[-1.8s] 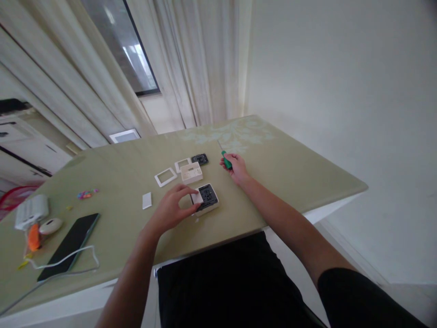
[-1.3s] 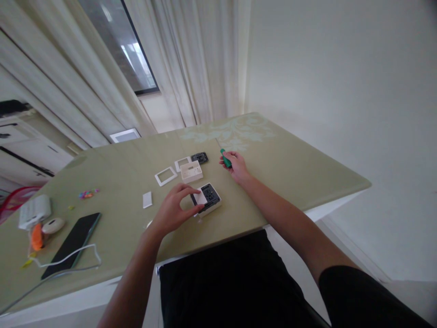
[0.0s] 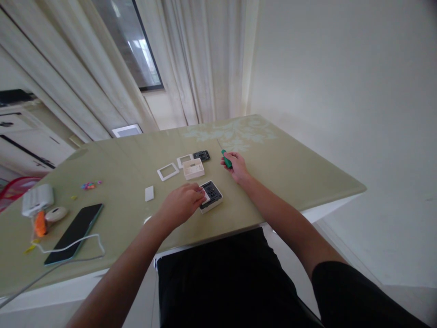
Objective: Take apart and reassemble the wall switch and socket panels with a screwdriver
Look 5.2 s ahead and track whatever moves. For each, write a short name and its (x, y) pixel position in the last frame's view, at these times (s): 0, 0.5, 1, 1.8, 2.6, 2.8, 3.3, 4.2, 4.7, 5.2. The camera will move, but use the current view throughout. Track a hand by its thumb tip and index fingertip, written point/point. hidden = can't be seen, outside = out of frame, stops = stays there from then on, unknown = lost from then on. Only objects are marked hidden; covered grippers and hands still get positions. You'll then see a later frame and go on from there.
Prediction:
green-handled screwdriver: (226, 158) (226, 155) (226, 156) (226, 156) (227, 159) (228, 158) (227, 158) (230, 160) (205, 168) (206, 168)
white switch rocker: (150, 193) (151, 190) (201, 190) (212, 191) stops
left hand: (204, 197)/(205, 199) (159, 195)/(160, 188) (205, 194)/(201, 186) (214, 192)/(212, 193) unknown
right hand: (225, 151)/(224, 153) (224, 150)/(227, 153) (225, 150)/(225, 153) (226, 150)/(225, 151) (226, 151)/(225, 152) (226, 150)/(225, 151) (226, 151)/(225, 152) (221, 145)/(225, 160) (190, 157)/(204, 174) (193, 157)/(206, 174)

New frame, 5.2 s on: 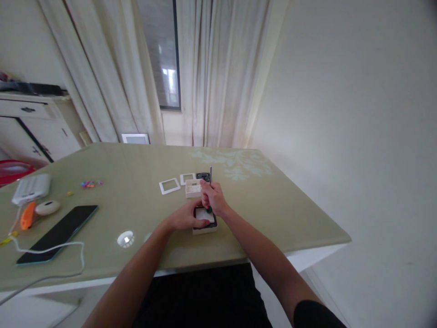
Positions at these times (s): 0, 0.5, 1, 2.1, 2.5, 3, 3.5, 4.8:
green-handled screwdriver: (210, 191) (218, 192) (228, 193) (230, 193) (230, 194) stops
white switch cover frame: (169, 186) (169, 186) (169, 186) (169, 186) (169, 186) (169, 186) (169, 186) (207, 217)
right hand: (201, 180)/(208, 197) (211, 179)/(217, 196) (227, 174)/(231, 191) (230, 172)/(234, 188) (229, 173)/(233, 188) (229, 173)/(233, 189) (229, 174)/(233, 189) (221, 179)/(219, 183)

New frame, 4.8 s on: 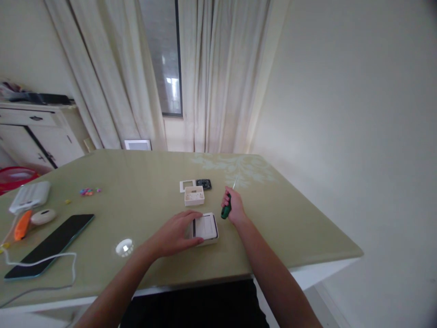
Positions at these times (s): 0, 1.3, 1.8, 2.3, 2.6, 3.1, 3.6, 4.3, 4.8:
green-handled screwdriver: (228, 203) (222, 212) (228, 209) (276, 193) (271, 182) (250, 189) (225, 198) (233, 199) (228, 207)
white switch box with black mechanism: (206, 231) (212, 224) (220, 220) (261, 194) (265, 193) stops
white switch cover frame: (206, 227) (212, 220) (220, 216) (261, 191) (265, 189) stops
white socket back box: (194, 195) (194, 195) (194, 195) (194, 196) (198, 204) (205, 221) (208, 225) stops
black and white socket module: (203, 184) (203, 184) (203, 184) (203, 184) (203, 184) (201, 185) (208, 190) (210, 219) (210, 220)
left hand: (202, 241)/(204, 217) (211, 237)/(211, 211) (212, 226)/(209, 204) (188, 205)/(188, 198) (193, 212)/(193, 212) (200, 234)/(205, 217) (205, 207)/(198, 189) (212, 234)/(214, 210) (210, 234)/(214, 212)
right hand: (222, 185)/(219, 190) (217, 238)/(212, 213) (224, 232)/(221, 210) (261, 190)/(261, 187) (253, 179)/(255, 175) (199, 185)/(200, 181) (212, 185)/(210, 188) (225, 183)/(222, 185) (216, 194)/(216, 196)

